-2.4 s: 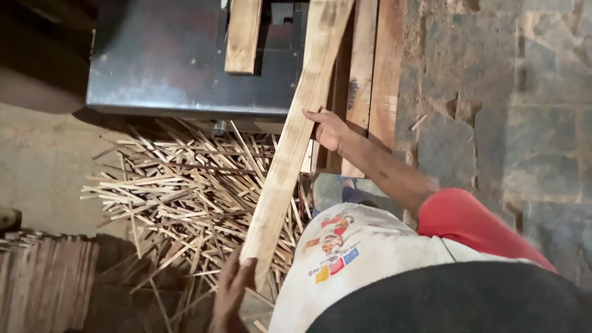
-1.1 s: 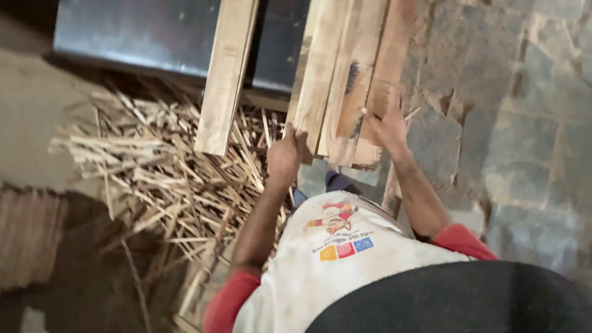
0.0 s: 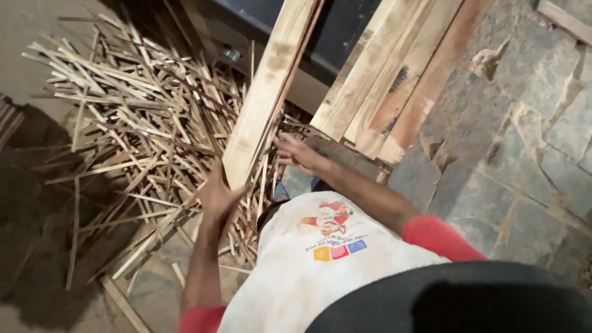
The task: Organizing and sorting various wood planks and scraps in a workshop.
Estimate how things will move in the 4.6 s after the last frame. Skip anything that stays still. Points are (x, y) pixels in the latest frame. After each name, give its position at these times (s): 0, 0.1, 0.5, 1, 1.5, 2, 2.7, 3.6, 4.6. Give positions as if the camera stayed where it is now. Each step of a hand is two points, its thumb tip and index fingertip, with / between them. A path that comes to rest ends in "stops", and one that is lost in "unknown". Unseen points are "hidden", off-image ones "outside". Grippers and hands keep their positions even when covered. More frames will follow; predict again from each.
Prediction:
pale yellowish wood plank: (269, 88) (267, 101) (195, 135) (223, 98) (338, 105) (362, 84) (378, 65) (437, 88) (435, 93)
wide dark-grained wood plank: hidden hidden hidden hidden hidden outside outside outside (297, 45)
left hand: (256, 185)/(218, 157) (253, 209)/(223, 182) (218, 260)/(197, 245) (233, 259)/(194, 242) (246, 226)/(244, 194) (281, 183)/(280, 160) (316, 138)/(317, 135) (363, 151)/(363, 148) (247, 80)/(237, 89)
right hand: (274, 140)/(273, 132) (266, 139)/(257, 142) (217, 184)/(217, 175) (222, 192)/(211, 183) (319, 114)/(314, 116) (331, 111)/(338, 94) (339, 117)/(353, 103) (403, 116)/(410, 103) (398, 116)/(443, 97)

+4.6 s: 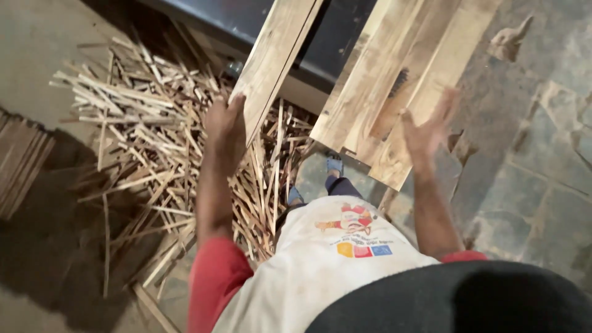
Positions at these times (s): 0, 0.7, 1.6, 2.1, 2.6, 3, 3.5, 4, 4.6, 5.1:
narrow pale wood plank: (368, 72) (368, 72) (368, 72) (371, 66) (367, 52) (367, 42) (322, 70) (279, 83) (308, 68) (324, 77)
pale yellowish wood plank: (437, 88) (429, 107) stops
wide dark-grained wood plank: (268, 65) (241, 122) (380, 158) (394, 146) (375, 152) (375, 141) (324, 142) (326, 103) (342, 77) (366, 71)
thin wood offcut strip: (290, 60) (298, 84) hidden hidden hidden hidden hidden hidden hidden hidden
left hand: (241, 93)/(233, 102) (219, 231)/(213, 229) (320, 133)/(314, 137) (331, 156)/(348, 119) (320, 145)/(339, 136) (346, 128)/(326, 77) (263, 171)/(247, 131) (218, 216)/(200, 175) (250, 198)/(233, 159) (272, 197)/(249, 158)
right hand: (402, 113)/(450, 89) (259, 190)/(262, 179) (393, 164)/(405, 142) (377, 162)/(389, 141) (365, 162)/(371, 144) (354, 155)/(356, 139) (316, 151)/(312, 143) (314, 141)/(323, 134) (323, 130)/(326, 124) (367, 99)/(378, 79)

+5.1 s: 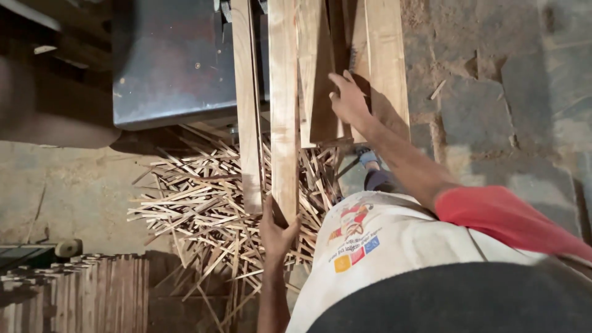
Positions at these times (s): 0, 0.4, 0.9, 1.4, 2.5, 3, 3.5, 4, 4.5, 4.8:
narrow pale wood plank: (284, 97) (307, 100) (379, 68) (441, 59) (399, 79) (418, 71) (419, 74) (416, 69) (407, 76) (364, 87)
narrow pinkish plank with dark end: (246, 102) (246, 102) (236, 130) (226, 148) (304, 139) (350, 50) (354, 56) stops
left hand: (301, 216)/(265, 194) (312, 208)/(279, 184) (265, 168)/(228, 161) (256, 237)/(243, 233) (312, 258)/(285, 240) (361, 126)/(334, 111) (333, 88)/(313, 73) (335, 124)/(311, 110) (323, 110)/(305, 98) (349, 162)/(347, 150)
right hand: (332, 90)/(331, 69) (297, 140)/(306, 123) (357, 84)/(387, 53) (423, 78)/(435, 46) (394, 77)/(393, 56) (416, 72)/(413, 51) (417, 73)/(417, 54) (411, 78)/(408, 58) (400, 74)/(399, 56) (356, 80)/(367, 59)

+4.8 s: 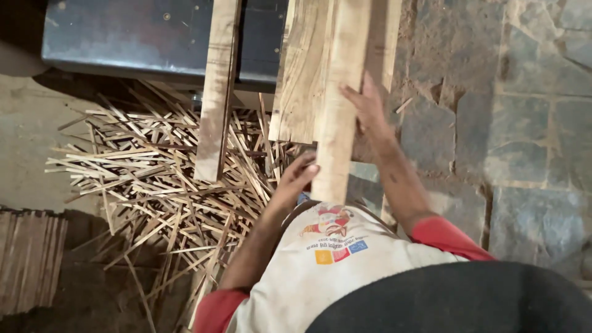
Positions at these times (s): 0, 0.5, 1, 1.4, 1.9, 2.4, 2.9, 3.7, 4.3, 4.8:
narrow pale wood plank: (343, 93) (303, 77) (313, 73) (314, 69) (316, 65) (321, 69) stops
narrow plank with brown streaks: (217, 91) (217, 91) (217, 91) (217, 91) (217, 91) (188, 132) (201, 158) (278, 138) (292, 72) (292, 69)
left hand: (315, 167)/(315, 154) (263, 179)/(267, 170) (284, 149)/(287, 139) (292, 138)/(290, 129) (301, 111)/(298, 108) (228, 140)/(188, 123) (243, 241)/(224, 225) (255, 259)/(244, 235) (261, 150)/(269, 149) (271, 120)/(273, 119)
right hand: (339, 85)/(353, 66) (326, 95)/(336, 66) (345, 88)/(372, 57) (344, 88)/(367, 56) (343, 88)/(368, 56) (340, 95)/(357, 61) (271, 182)/(264, 161) (284, 128)/(275, 123) (290, 196)/(288, 169) (360, 103)/(384, 72)

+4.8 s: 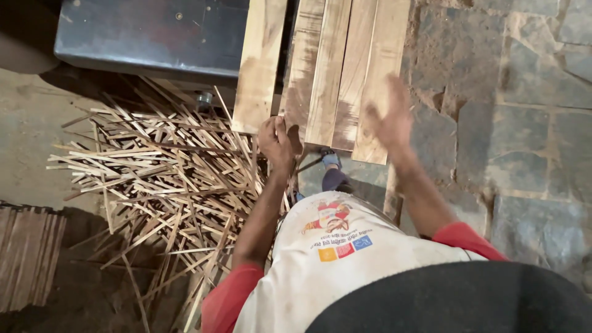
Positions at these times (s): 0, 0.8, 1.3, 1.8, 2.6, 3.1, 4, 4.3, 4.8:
narrow plank with brown streaks: (302, 69) (300, 90) (300, 90) (300, 90) (300, 90) (300, 90) hidden hidden hidden
wide pale wood plank: (258, 65) (251, 111) (248, 168) (266, 145) (307, 95) (319, 81) (313, 69) stops
left hand: (279, 119)/(280, 119) (253, 156)/(238, 157) (240, 245)/(240, 241) (238, 276)/(234, 275) (270, 172)/(279, 178) (294, 143)/(283, 139) (295, 127)/(282, 130) (293, 131)/(281, 135) (322, 149)/(291, 119)
right hand: (367, 104)/(392, 75) (377, 86)/(403, 66) (275, 202)/(271, 188) (265, 181)/(258, 173) (347, 120)/(355, 100) (371, 84)/(398, 61) (370, 87)/(390, 63) (371, 88)/(398, 64) (373, 90)/(400, 70)

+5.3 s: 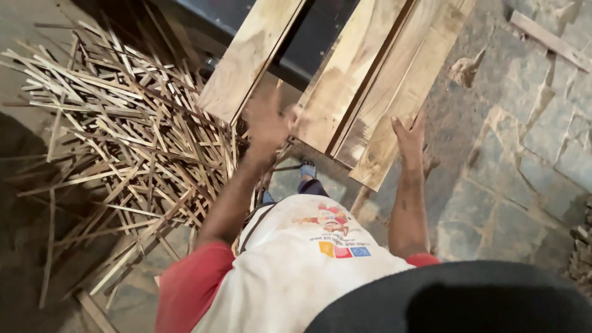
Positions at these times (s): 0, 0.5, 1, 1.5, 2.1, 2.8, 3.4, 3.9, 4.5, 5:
wide cream and brown plank: (248, 57) (250, 75) (226, 127) (284, 118) (345, 92) (366, 106) (372, 111) (385, 104) (408, 110) (401, 115)
left hand: (299, 107)/(276, 87) (222, 113)/(209, 118) (194, 229)/(196, 228) (217, 224)/(216, 216) (271, 177)/(273, 167) (315, 164)/(313, 164) (327, 166)/(322, 171) (336, 167)/(333, 168) (361, 170)/(352, 178) (280, 115)/(258, 100)
right hand: (392, 117)/(409, 102) (390, 119)/(426, 103) (252, 183)/(256, 169) (274, 135)/(274, 123) (348, 88)/(352, 79) (381, 111)/(417, 103) (386, 117)/(426, 107) (383, 126)/(396, 122) (401, 128)/(405, 115) (369, 128)/(422, 113)

